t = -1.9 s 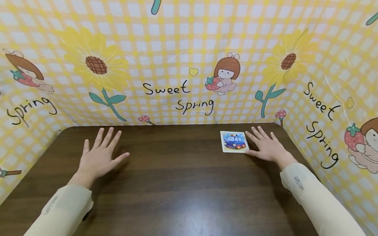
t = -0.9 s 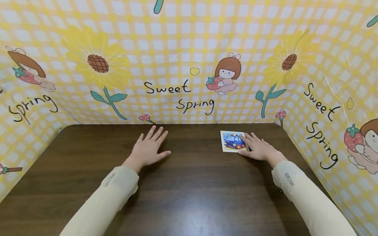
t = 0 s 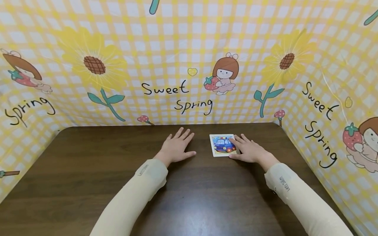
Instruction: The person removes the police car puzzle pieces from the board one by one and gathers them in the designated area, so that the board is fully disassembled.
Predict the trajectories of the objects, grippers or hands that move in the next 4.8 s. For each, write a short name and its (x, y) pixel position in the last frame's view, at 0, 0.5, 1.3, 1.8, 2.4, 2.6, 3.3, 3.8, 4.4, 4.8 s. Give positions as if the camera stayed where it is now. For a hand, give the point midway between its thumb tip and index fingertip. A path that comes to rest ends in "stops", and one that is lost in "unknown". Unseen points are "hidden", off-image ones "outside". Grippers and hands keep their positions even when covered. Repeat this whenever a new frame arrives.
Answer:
police car puzzle board: (223, 146) (217, 148) (209, 153) (201, 157) (197, 167) (195, 172) (193, 184) (192, 193) stops
blue and yellow corner puzzle piece: (216, 139) (209, 142) (201, 146) (194, 150) (188, 159) (186, 163) (183, 175) (182, 183) stops
puzzle piece with siren lights: (222, 138) (215, 141) (208, 145) (200, 149) (195, 158) (194, 162) (192, 174) (191, 182) stops
light blue corner puzzle piece: (229, 138) (222, 141) (214, 144) (207, 148) (203, 158) (202, 162) (200, 173) (200, 182) hidden hidden
puzzle piece with blue car hood: (217, 146) (210, 148) (201, 153) (194, 158) (188, 168) (187, 172) (184, 185) (182, 194) stops
puzzle piece with blue car window: (223, 145) (217, 147) (209, 152) (201, 157) (196, 166) (195, 171) (193, 184) (191, 193) stops
right hand: (223, 146) (216, 148) (208, 153) (202, 157) (200, 167) (200, 171) (199, 184) (198, 193) (187, 182) (179, 185)

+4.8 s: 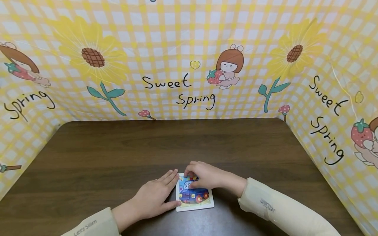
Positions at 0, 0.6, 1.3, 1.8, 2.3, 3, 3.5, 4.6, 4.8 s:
blue and yellow corner puzzle piece: (184, 180) (183, 181) (183, 180) (183, 180) (185, 181) (199, 171) (213, 164) (222, 168) (223, 166)
right hand: (181, 181) (178, 182) (178, 180) (178, 178) (180, 176) (193, 166) (208, 160) (219, 163) (220, 161)

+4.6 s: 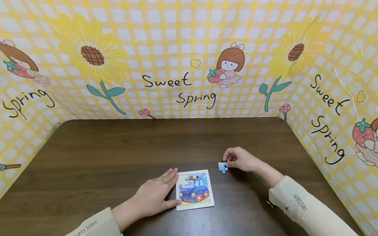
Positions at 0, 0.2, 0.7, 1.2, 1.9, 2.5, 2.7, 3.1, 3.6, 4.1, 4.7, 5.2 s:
puzzle piece with siren lights: (193, 178) (193, 178) (193, 178) (193, 178) (192, 178) (192, 177) (192, 176) (193, 177) (196, 174) (208, 172) (228, 168) (236, 168)
right hand: (219, 162) (220, 160) (198, 167) (184, 179) (183, 182) (182, 182) (182, 180) (185, 176) (188, 172) (199, 168) (219, 163) (227, 163)

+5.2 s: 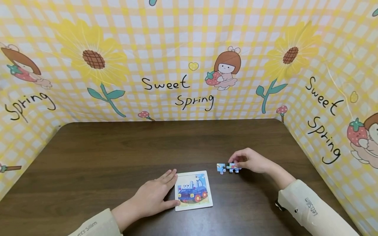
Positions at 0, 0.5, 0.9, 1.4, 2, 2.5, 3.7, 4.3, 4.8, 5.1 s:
light blue corner puzzle piece: (201, 178) (201, 178) (201, 178) (201, 178) (201, 178) (201, 176) (211, 171) (228, 164) (240, 161) (248, 161)
right hand: (225, 164) (226, 161) (211, 165) (193, 178) (192, 183) (191, 178) (202, 167) (219, 161) (231, 158) (238, 157)

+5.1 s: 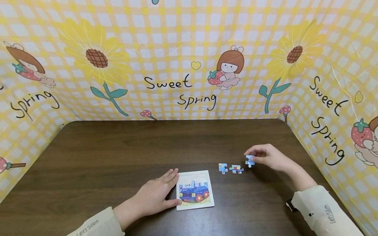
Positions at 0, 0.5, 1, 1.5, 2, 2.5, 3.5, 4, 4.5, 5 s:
light blue corner puzzle piece: (250, 161) (253, 166) (251, 169) stops
puzzle piece with blue car hood: (185, 189) (185, 189) (185, 189) (185, 189) (185, 189) (185, 189) (184, 189) (185, 189) (192, 189) (208, 185)
right hand: (240, 157) (243, 162) (241, 159) (209, 162) (186, 173) (181, 185) (181, 185) (180, 185) (186, 184) (203, 180)

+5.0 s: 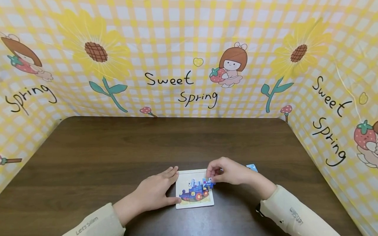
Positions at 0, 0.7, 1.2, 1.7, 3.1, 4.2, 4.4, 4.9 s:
puzzle piece with blue car hood: (209, 184) (226, 182) stops
puzzle piece with blue car window: (194, 187) (194, 187) (194, 187) (194, 187) (194, 186) (199, 183) (203, 182) (217, 178)
right hand: (203, 179) (221, 178) (221, 175) (203, 177) (188, 181) (192, 175) (197, 173) (210, 171)

